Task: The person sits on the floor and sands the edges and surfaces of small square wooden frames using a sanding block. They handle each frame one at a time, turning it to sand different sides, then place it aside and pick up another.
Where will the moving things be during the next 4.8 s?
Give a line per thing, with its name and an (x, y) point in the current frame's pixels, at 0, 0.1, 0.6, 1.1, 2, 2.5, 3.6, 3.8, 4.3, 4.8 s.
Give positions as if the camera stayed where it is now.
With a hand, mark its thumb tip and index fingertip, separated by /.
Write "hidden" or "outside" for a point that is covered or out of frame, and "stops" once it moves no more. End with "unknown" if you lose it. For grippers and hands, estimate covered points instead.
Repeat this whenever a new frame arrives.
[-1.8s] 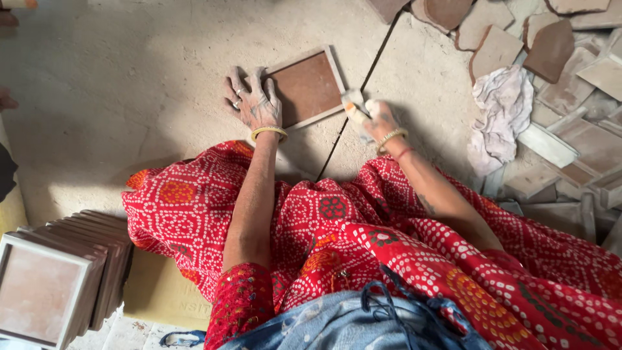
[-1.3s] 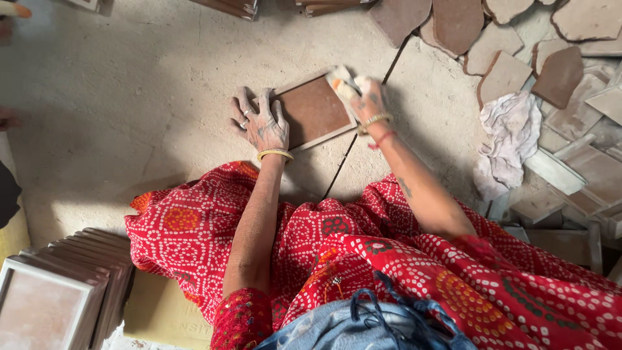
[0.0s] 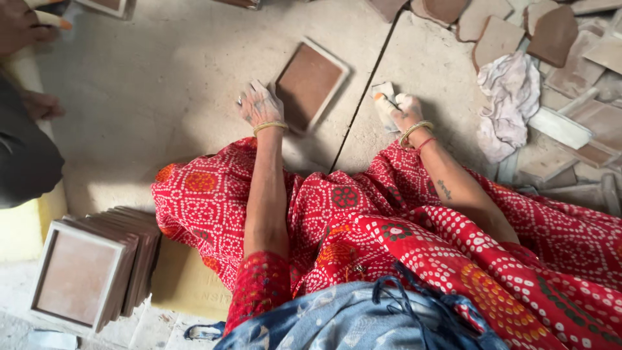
small brown wooden frame with grey rim: (307, 86) (303, 82) (307, 93) (314, 101) (317, 102) (317, 103) (314, 100) (310, 99) (297, 90) (296, 80)
pale folded sanding block: (385, 99) (378, 98) (352, 101) (349, 102) (334, 67) (321, 50) (347, 83) (362, 112) (363, 100) (371, 98)
left hand: (279, 77)/(260, 79) (290, 94)/(270, 94) (281, 70)/(260, 55) (287, 77)/(273, 64) (287, 78)/(275, 67) (286, 74)/(272, 63) (284, 73)/(269, 61) (280, 70)/(265, 60) (264, 62)/(248, 65) (273, 61)/(245, 42)
right hand: (371, 97)/(379, 94) (366, 93)/(373, 93) (348, 102)/(355, 93) (353, 103)/(358, 87) (338, 74)/(345, 52) (322, 49)/(328, 28) (344, 92)/(354, 73) (358, 114)/(364, 97) (358, 99)/(367, 86) (367, 94)/(367, 87)

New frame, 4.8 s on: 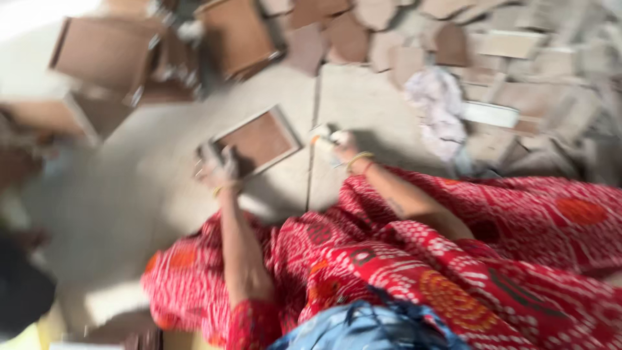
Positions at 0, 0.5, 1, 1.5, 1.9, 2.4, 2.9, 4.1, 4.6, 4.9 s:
small brown wooden frame with grey rim: (255, 145) (267, 146) (269, 147) (271, 148) (271, 144) (271, 144) (273, 145) (265, 145) (265, 149) (267, 152)
pale folded sanding block: (325, 139) (314, 133) (303, 133) (294, 118) (305, 122) (277, 99) (286, 107) (331, 139) (306, 148) (304, 144)
left hand: (229, 136)/(201, 128) (233, 140)/(218, 136) (230, 138)/(220, 138) (233, 137)/(221, 139) (235, 138)/(229, 136) (234, 136)/(230, 133) (231, 135)/(231, 134) (259, 162)/(245, 170) (236, 140)/(213, 130) (237, 143)/(215, 137)
right hand: (320, 136)/(318, 131) (304, 133)/(312, 132) (302, 134)/(308, 121) (298, 122)/(303, 105) (305, 121)/(307, 104) (278, 101)/(283, 85) (283, 106)/(287, 87) (318, 140)/(327, 138) (303, 150)/(308, 142) (301, 147)/(309, 134)

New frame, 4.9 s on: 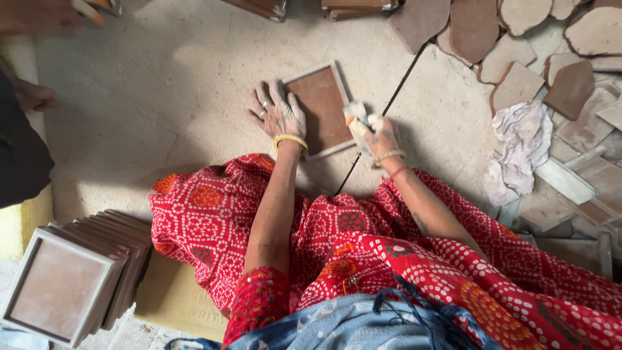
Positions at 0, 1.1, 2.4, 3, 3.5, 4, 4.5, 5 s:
small brown wooden frame with grey rim: (319, 110) (322, 115) (322, 116) (322, 111) (323, 118) (317, 115) (318, 112) (332, 107)
pale folded sanding block: (357, 117) (335, 64) (334, 54) (379, 144) (379, 142) (388, 136) (362, 123) (378, 104)
left hand: (292, 85)/(271, 67) (293, 88)/(270, 71) (291, 92)/(271, 75) (291, 86)/(272, 68) (298, 106)/(280, 109) (286, 99)/(269, 98) (305, 86)/(281, 49) (320, 81)/(304, 58)
right hand: (353, 119)/(367, 109) (334, 63)/(347, 41) (337, 61)/(347, 41) (371, 148)/(383, 139) (368, 147)/(379, 136) (379, 135)/(384, 133) (349, 114)/(359, 114) (359, 103)/(370, 101)

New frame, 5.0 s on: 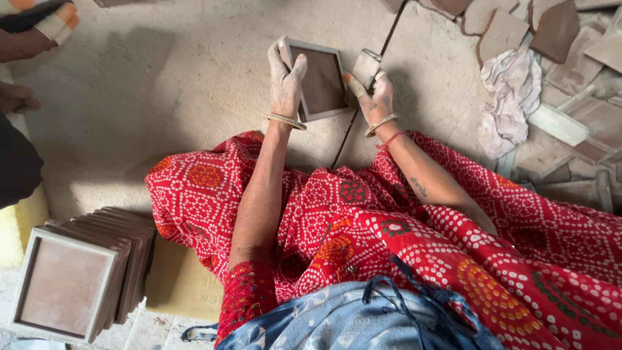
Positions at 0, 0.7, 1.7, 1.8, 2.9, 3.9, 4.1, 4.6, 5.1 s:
pale folded sanding block: (364, 71) (374, 79) (351, 83) (347, 75) (364, 119) (363, 120) (359, 116) (343, 94) (351, 114)
left hand: (302, 52)/(284, 32) (316, 58)/(296, 34) (324, 70)/(305, 35) (325, 70)/(305, 33) (326, 74)/(308, 37) (323, 74)/(307, 37) (325, 77)/(308, 37) (317, 78)/(304, 43) (313, 72)/(302, 47)
right hand: (345, 72)/(356, 69) (350, 87)/(361, 91) (343, 78)/(354, 90) (339, 69)/(352, 81) (350, 103)/(353, 108) (349, 107)/(354, 102) (346, 98)/(349, 104) (338, 82)/(345, 96) (346, 105)/(349, 112)

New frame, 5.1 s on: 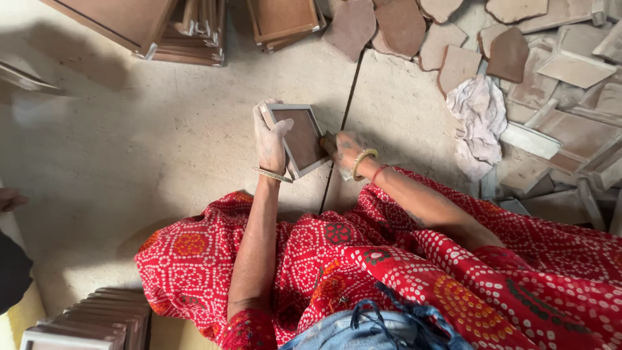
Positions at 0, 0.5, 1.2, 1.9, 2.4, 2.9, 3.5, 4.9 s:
pale folded sanding block: (334, 151) (325, 135) (331, 141) (317, 135) (311, 121) (332, 154) (305, 110) (314, 101)
left hand: (288, 125)/(275, 103) (282, 119)/(271, 101) (282, 109)/(252, 100) (284, 113)/(268, 98) (283, 110)/(266, 98) (278, 110)/(264, 99) (279, 109)/(263, 98) (282, 107)/(264, 98)
right hand: (328, 144)/(332, 149) (320, 135)/(330, 137) (322, 136)/(330, 132) (312, 131)/(319, 129) (304, 118)/(316, 119) (328, 148)/(337, 148) (305, 111)/(304, 111) (311, 121)/(323, 115)

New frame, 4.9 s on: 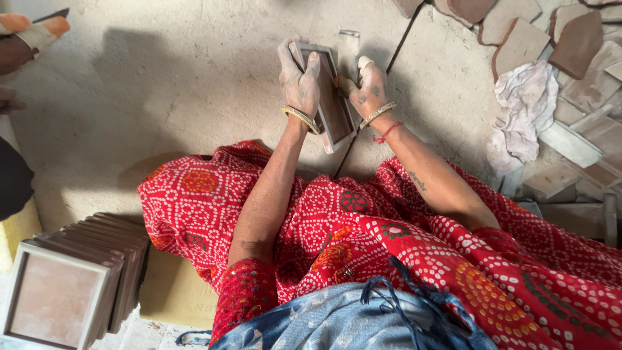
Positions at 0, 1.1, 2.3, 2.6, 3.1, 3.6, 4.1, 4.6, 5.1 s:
small brown wooden frame with grey rim: (327, 95) (327, 96) (328, 97) (327, 97) (330, 99) (328, 101) (310, 70) (313, 93) (317, 87)
pale folded sanding block: (348, 55) (353, 48) (351, 48) (374, 120) (350, 52) (368, 114) (390, 48) (382, 91) (363, 95)
left hand: (314, 55)/(295, 40) (316, 57)/(300, 39) (316, 56)/(298, 41) (315, 58)/(299, 42) (317, 55)/(300, 42) (312, 40)/(304, 38) (288, 38)/(280, 36) (304, 70)/(284, 46) (316, 67)/(298, 37)
right hand: (340, 77)/(354, 74) (331, 62)/(340, 60) (329, 56)/(331, 52) (353, 115)/(347, 109) (329, 57)/(337, 51) (347, 109)/(346, 104) (354, 48)/(363, 52) (351, 97)/(362, 97) (335, 97)/(344, 94)

